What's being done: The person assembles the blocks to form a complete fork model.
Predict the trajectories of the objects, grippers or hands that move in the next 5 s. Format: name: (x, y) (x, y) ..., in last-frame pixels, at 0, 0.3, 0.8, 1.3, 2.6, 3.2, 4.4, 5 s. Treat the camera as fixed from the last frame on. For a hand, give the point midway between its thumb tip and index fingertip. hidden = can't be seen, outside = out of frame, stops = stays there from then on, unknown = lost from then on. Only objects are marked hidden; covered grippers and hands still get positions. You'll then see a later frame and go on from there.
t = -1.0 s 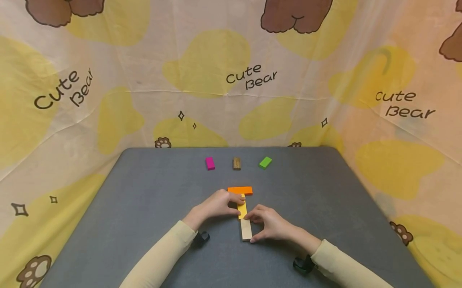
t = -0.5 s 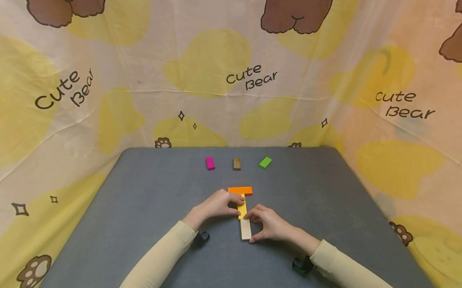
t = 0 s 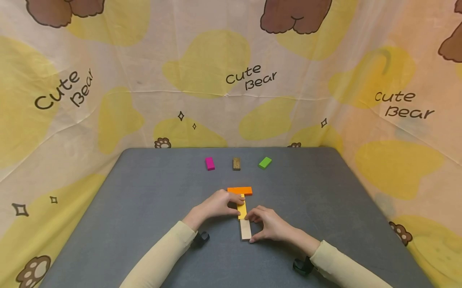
right hand: (245, 232) (245, 231) (245, 231) (244, 232) (244, 232) (244, 232) (246, 227) (254, 192)

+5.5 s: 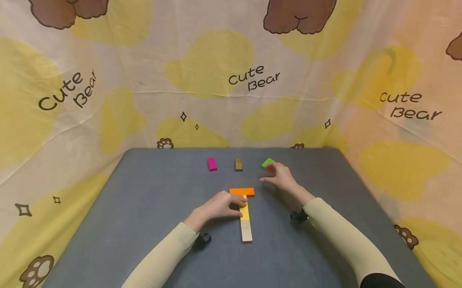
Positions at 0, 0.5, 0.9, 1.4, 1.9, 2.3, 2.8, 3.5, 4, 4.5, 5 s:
green block: (268, 163) (268, 163) (267, 163) (267, 164) (268, 164) (268, 164) (264, 166) (260, 169) (257, 173) (255, 176) (254, 178)
right hand: (261, 175) (266, 166) stops

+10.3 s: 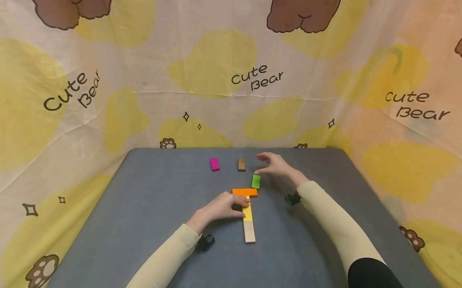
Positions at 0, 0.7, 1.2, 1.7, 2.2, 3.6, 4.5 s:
brown wooden block: (242, 165) (242, 165) (242, 165) (241, 165) (242, 165) (244, 175) (244, 180)
right hand: (253, 165) (243, 161) (242, 165) (241, 165) (241, 166) (243, 177) (243, 181)

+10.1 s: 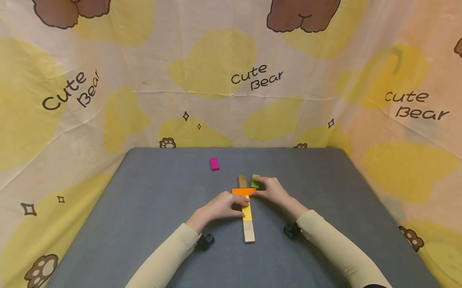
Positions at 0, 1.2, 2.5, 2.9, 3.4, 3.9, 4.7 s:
magenta block: (214, 164) (215, 164) (222, 166) (226, 168) (229, 173) (232, 179) (232, 181)
left hand: (245, 212) (211, 163) (217, 166) (222, 168) (225, 173) (228, 179) (228, 182)

